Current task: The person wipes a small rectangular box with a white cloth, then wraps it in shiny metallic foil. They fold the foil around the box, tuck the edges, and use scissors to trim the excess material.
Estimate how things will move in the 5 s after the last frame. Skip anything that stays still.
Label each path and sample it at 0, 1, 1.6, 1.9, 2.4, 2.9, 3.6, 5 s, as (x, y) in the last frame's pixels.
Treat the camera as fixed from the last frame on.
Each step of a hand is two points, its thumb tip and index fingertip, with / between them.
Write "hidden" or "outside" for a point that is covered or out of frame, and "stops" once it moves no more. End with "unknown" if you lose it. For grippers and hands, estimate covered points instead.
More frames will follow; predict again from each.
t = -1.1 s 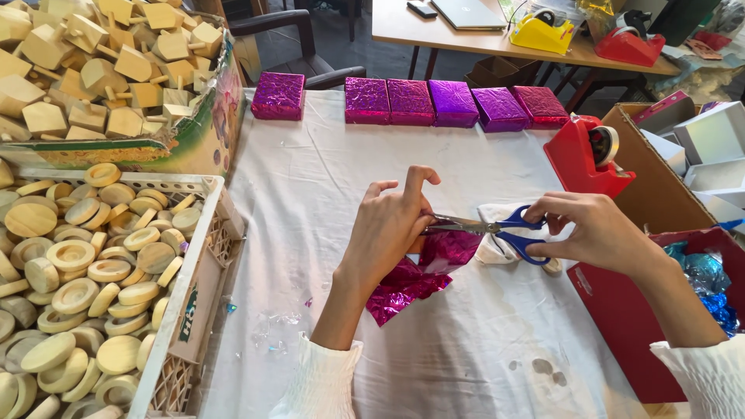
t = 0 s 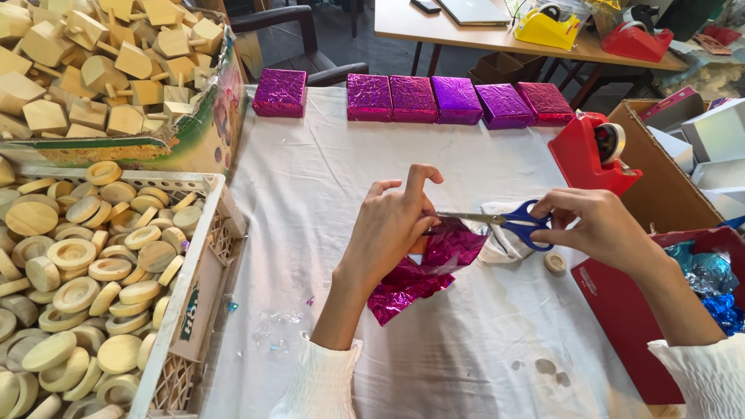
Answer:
blue-handled scissors: (505, 220) (528, 230) (564, 230) stops
left hand: (437, 215)/(434, 179) (439, 217)/(435, 181) (438, 216)/(438, 183) (432, 215)/(432, 181) (434, 212)/(437, 195) (435, 211)/(431, 193) (412, 247)/(400, 214) (401, 223)/(397, 212)
right hand: (535, 239)/(538, 217) (533, 239)/(550, 234) (489, 208)/(491, 200) (485, 241)/(479, 229) (469, 244)/(465, 233) (450, 244)/(452, 233) (446, 240)/(452, 231) (466, 244)/(463, 227)

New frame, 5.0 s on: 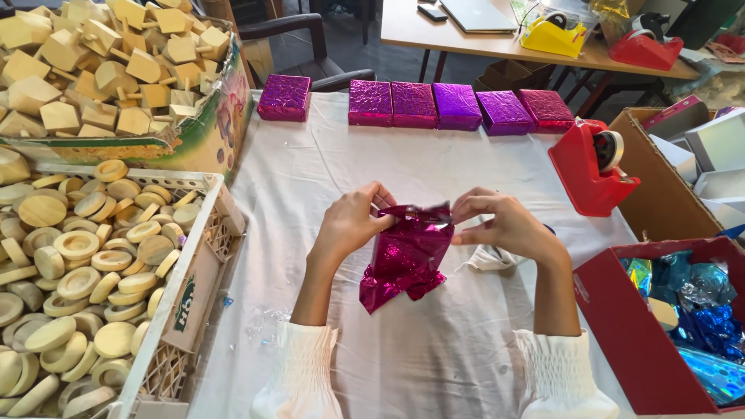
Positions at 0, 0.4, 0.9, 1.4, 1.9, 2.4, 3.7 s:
left hand: (392, 219)/(389, 208) (407, 215)/(392, 200) (404, 225)/(377, 210) (415, 225)/(404, 212) (409, 219)/(405, 198) (397, 186)/(393, 186) (401, 223)/(398, 193)
right hand: (454, 240)/(452, 224) (445, 246)/(434, 222) (444, 230)/(440, 218) (428, 246)/(427, 221) (426, 231)/(420, 222) (426, 233)/(413, 217) (445, 237)/(451, 228)

